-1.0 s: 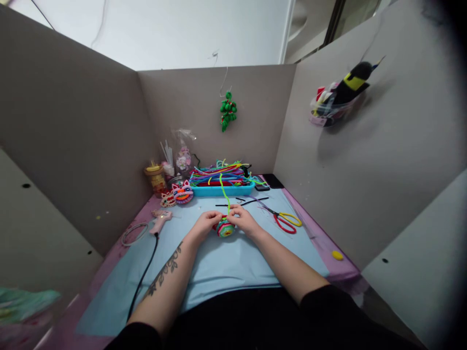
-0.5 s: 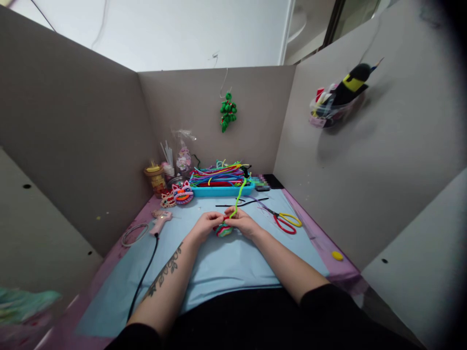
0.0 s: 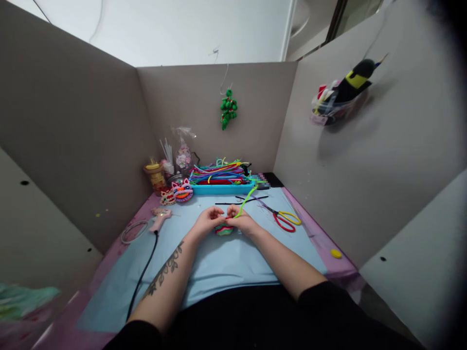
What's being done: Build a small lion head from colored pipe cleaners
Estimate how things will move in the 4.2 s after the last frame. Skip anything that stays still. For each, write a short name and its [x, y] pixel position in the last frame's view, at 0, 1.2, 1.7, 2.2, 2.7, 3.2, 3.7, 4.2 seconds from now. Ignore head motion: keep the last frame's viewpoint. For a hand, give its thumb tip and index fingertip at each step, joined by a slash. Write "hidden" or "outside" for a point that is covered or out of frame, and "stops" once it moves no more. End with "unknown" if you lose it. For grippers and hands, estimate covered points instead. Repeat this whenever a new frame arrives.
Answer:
multicolored woven pipe cleaner lion head: [224, 227] [222, 217] [225, 221] [227, 221] [227, 220] [224, 211] [226, 216] [222, 220]
lime green pipe cleaner: [245, 200] [249, 202] [240, 192] [243, 192] [237, 190] [210, 183] [216, 192] [195, 252]
left hand: [227, 219]/[224, 215] [219, 209]/[217, 215] [223, 214]/[221, 216] [226, 218]/[225, 220] [225, 217]/[224, 221] [222, 213]/[221, 212] [227, 219]/[225, 218] [222, 213]/[222, 215]
right hand: [225, 222]/[229, 216] [236, 207]/[236, 208] [230, 217]/[228, 208] [229, 217]/[228, 214] [229, 213]/[228, 211] [229, 213]/[229, 204] [231, 210]/[231, 210] [221, 226]/[216, 227]

